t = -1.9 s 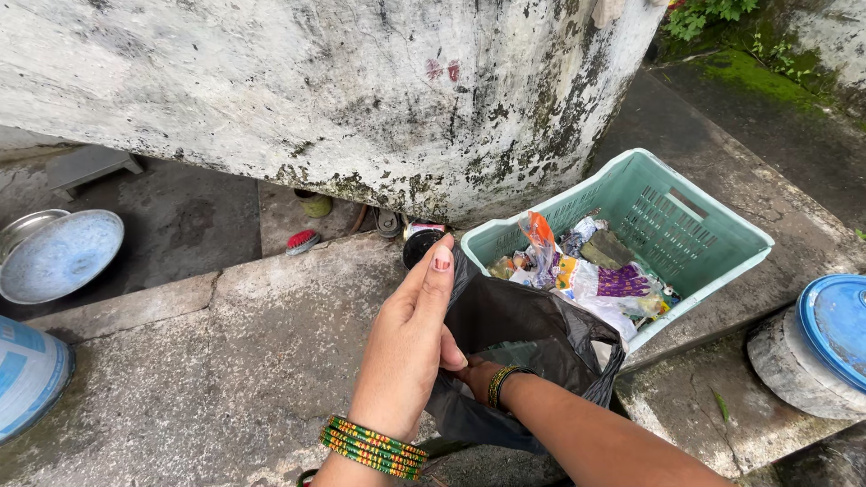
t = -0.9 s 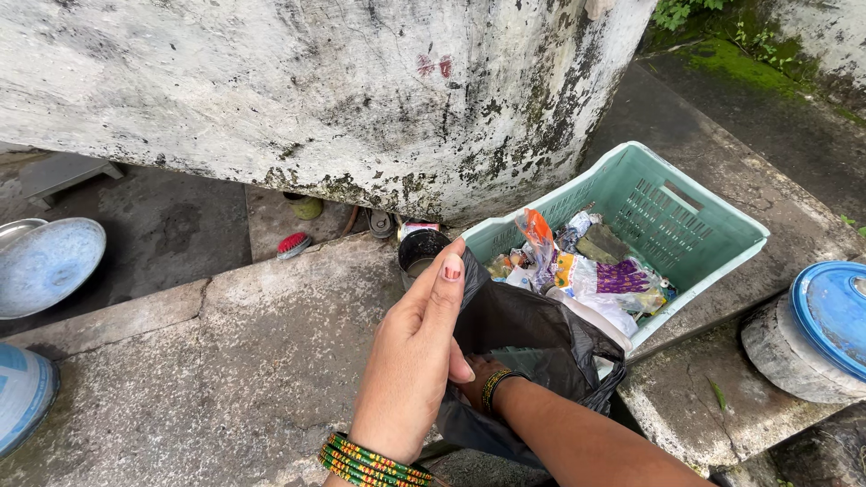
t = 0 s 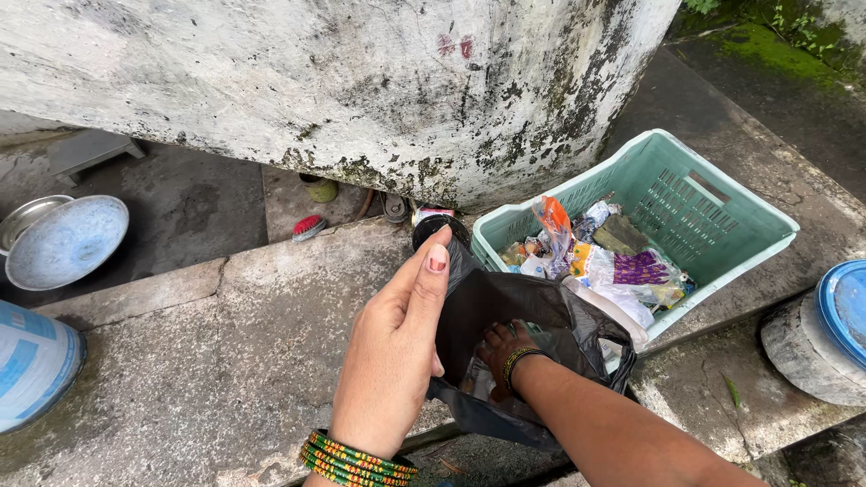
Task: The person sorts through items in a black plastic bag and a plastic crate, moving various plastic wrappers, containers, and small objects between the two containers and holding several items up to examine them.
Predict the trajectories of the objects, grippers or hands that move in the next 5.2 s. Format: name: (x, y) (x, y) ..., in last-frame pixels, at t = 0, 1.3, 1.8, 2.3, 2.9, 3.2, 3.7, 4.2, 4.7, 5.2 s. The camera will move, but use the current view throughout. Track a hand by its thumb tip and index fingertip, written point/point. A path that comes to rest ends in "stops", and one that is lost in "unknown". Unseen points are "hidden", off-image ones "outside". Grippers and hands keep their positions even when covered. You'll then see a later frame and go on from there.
black plastic bag: (525, 338) (473, 337) (471, 347) (490, 314) (481, 300) (481, 291) (485, 294) (457, 326) (464, 353) (488, 395)
left hand: (444, 246)/(446, 234) (427, 325)/(443, 263) (440, 302)/(460, 239) (460, 289)/(479, 227) (458, 275)/(476, 209) (452, 276)/(469, 208) (438, 278)/(452, 209) (413, 291)/(423, 223) (407, 304)/(412, 237) (417, 310)/(415, 244)
right hand: (496, 401)/(483, 351) (435, 380)/(425, 356) (458, 304)/(465, 268) (447, 292)/(452, 259) (422, 287)/(420, 259) (416, 296)/(410, 270) (416, 311)/(406, 291) (417, 331)/(402, 316) (450, 335)/(425, 331) (463, 342)/(436, 337)

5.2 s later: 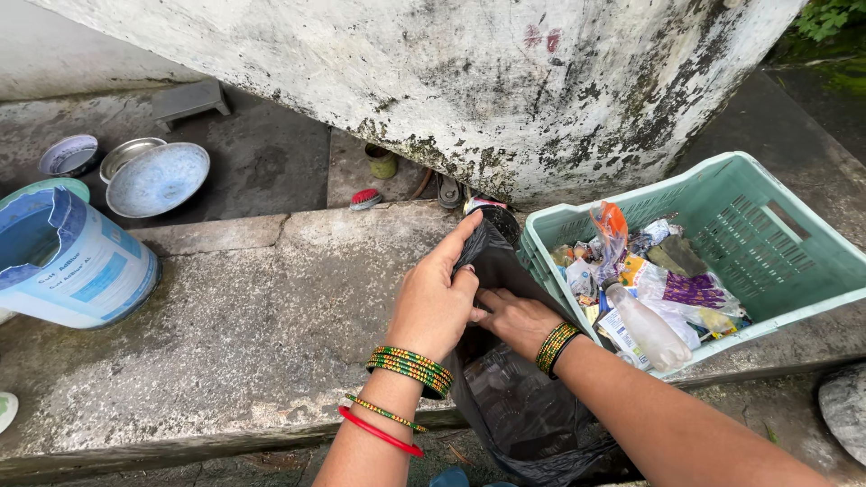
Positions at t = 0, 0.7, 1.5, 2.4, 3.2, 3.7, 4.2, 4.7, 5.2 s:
black plastic bag: (521, 365) (489, 341) (484, 342) (516, 338) (569, 334) (582, 340) (585, 328) (588, 327) (591, 314)
small ribbed clear plastic bottle: hidden hidden (509, 324) (539, 335) (559, 329) (566, 326) (576, 330) (592, 323) (687, 298)
left hand: (467, 274)/(476, 213) (482, 269)/(488, 207) (496, 273)/(504, 210) (537, 275)/(548, 209) (565, 285)/(572, 213) (583, 285)/(579, 205) (592, 285)/(591, 213) (602, 288)/(600, 219) (589, 282)/(587, 216)
right hand: (497, 324)/(472, 314) (515, 326)/(487, 307) (530, 348)/(531, 309) (551, 359)/(565, 323) (572, 353)/(583, 321) (588, 348)/(596, 319) (602, 354)/(608, 327) (624, 351)/(627, 326) (721, 330)/(731, 314)

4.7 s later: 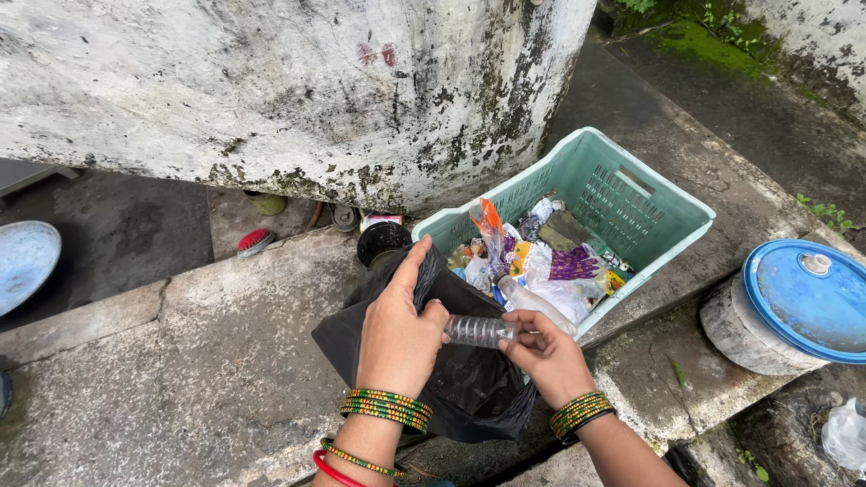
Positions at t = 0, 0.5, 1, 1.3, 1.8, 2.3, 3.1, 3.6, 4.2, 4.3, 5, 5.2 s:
black plastic bag: (433, 352) (435, 337) (420, 331) (418, 331) (420, 330) (419, 330) (412, 329) (403, 330) (397, 332) (394, 335) (385, 356) (386, 360)
small ribbed clear plastic bottle: (468, 330) (549, 280) (562, 282) (551, 287) (551, 293) (552, 292) (543, 287) (538, 284) (522, 280) stops
left hand: (437, 310)/(425, 239) (425, 305)/(413, 238) (419, 304)/(406, 237) (416, 304)/(402, 240) (418, 303)/(407, 237) (416, 307)/(403, 242) (411, 306)/(398, 246) (404, 309)/(391, 247) (390, 319)/(381, 250) (384, 321)/(376, 250) (375, 337)/(367, 263) (378, 338)/(370, 265)
right hand: (501, 350)/(502, 324) (584, 304)/(590, 286) (579, 299)/(598, 291) (570, 305)/(588, 299) (569, 312)/(587, 305) (570, 310)/(587, 306) (555, 302)/(559, 290) (545, 295)/(559, 275) (525, 295)/(543, 258) (521, 297)/(541, 256) (505, 305)/(519, 260) (482, 313)/(491, 295)

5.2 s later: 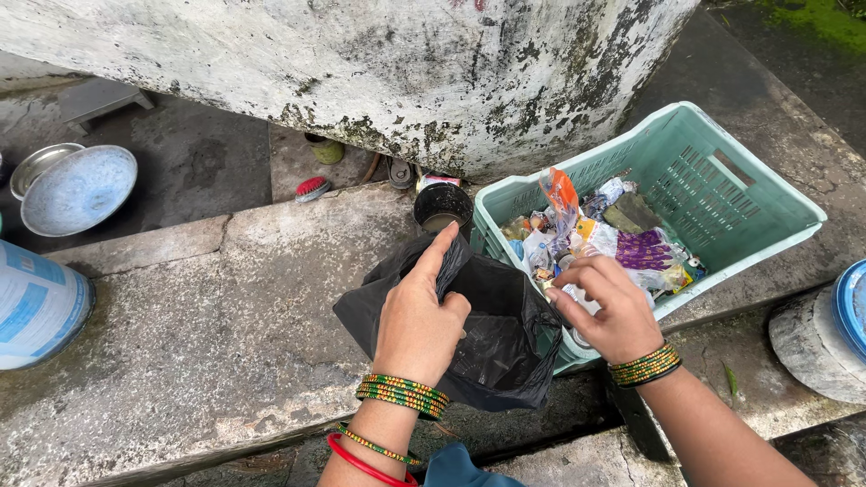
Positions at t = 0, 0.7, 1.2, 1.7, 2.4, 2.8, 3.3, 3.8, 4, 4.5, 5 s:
black plastic bag: (457, 325) (442, 320) (431, 320) (417, 322) (388, 328) (396, 330) (413, 318) (423, 332) (427, 331) (433, 307) (448, 306)
clear plastic tray with round cups: hidden hidden hidden hidden hidden hidden hidden hidden (466, 332) (462, 305) (463, 308)
left hand: (452, 301)/(451, 224) (469, 308)/(466, 229) (472, 311)/(468, 231) (474, 315)/(473, 231) (455, 318)/(455, 234) (444, 323)/(441, 249) (445, 320)/(440, 246) (439, 326)/(433, 255) (426, 328)/(426, 259) (422, 339)/(444, 275) (406, 328)/(416, 274)
right hand: (556, 290)/(567, 273) (501, 359)/(507, 344) (502, 352)/(493, 338) (488, 351)/(499, 352) (479, 353)/(490, 353) (468, 337)/(477, 337) (478, 322)/(499, 307) (481, 335)/(495, 284) (486, 322)/(496, 275) (500, 294)/(497, 286) (492, 296)/(498, 277)

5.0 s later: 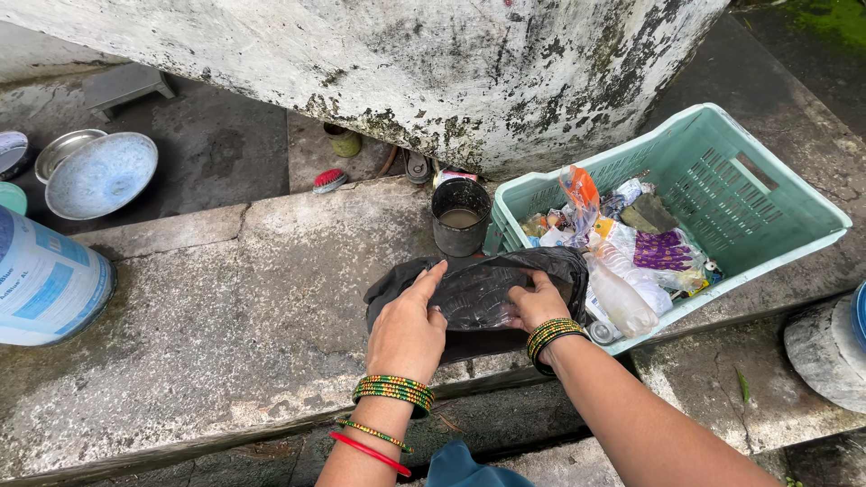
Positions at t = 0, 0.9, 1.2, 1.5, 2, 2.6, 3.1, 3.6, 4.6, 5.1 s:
black plastic bag: (474, 294) (446, 299) (428, 277) (408, 292) (382, 309) (398, 305) (415, 307) (416, 309) (420, 305) (423, 306)
clear plastic tray with round cups: (480, 300) (490, 315) (476, 318) (479, 313) (515, 291) (638, 253) (623, 244) (591, 253) (583, 250) (583, 250)
flat clear plastic lid: hidden hidden hidden hidden (430, 329) (469, 309) (488, 314) stops
left hand: (431, 313)/(442, 261) (466, 286)/(449, 247) (404, 278)/(386, 271) (372, 301)/(327, 279) (326, 305)/(318, 306) (341, 305)/(326, 301) (361, 305)/(347, 301) (362, 306)/(348, 302) (368, 298)/(354, 294) (365, 297)/(352, 293)
right hand: (511, 289)/(516, 270) (512, 311)/(520, 280) (520, 312)/(523, 276) (522, 318)/(520, 268) (570, 295)/(570, 252) (678, 298)/(703, 275) (654, 289)/(691, 265) (615, 294)/(647, 267) (590, 301)/(623, 296) (542, 295)/(550, 292)

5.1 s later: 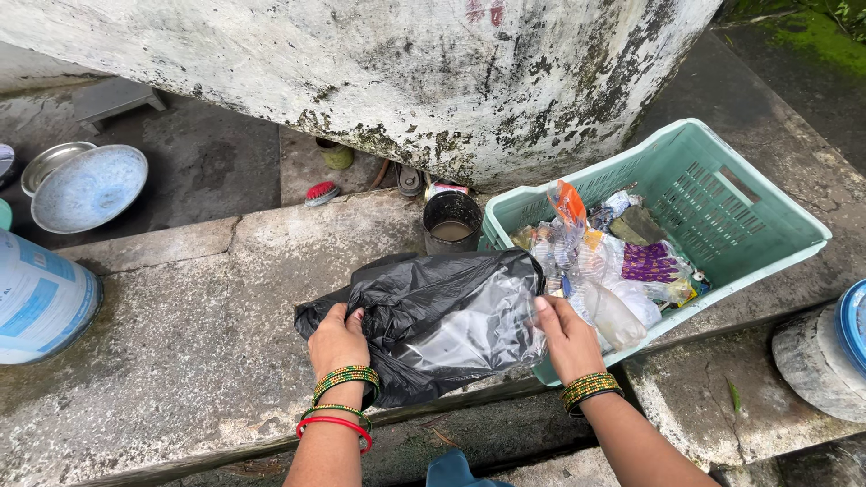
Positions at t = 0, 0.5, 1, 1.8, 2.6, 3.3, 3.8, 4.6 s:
black plastic bag: (417, 319) (401, 291) (440, 305) (394, 322) (446, 349) (466, 352) (464, 349) (469, 344)
left hand: (359, 311)/(346, 307) (362, 278)/(359, 253) (433, 277)/(428, 250) (451, 286)/(469, 243) (479, 293)/(487, 243) (476, 284)/(477, 230) stops
right hand: (535, 308)/(542, 304) (517, 333)/(529, 311) (512, 327)/(532, 300) (485, 336)/(461, 330) (489, 345)/(486, 308) (478, 350)/(479, 320) (485, 333)/(490, 325) (507, 342)/(501, 315)

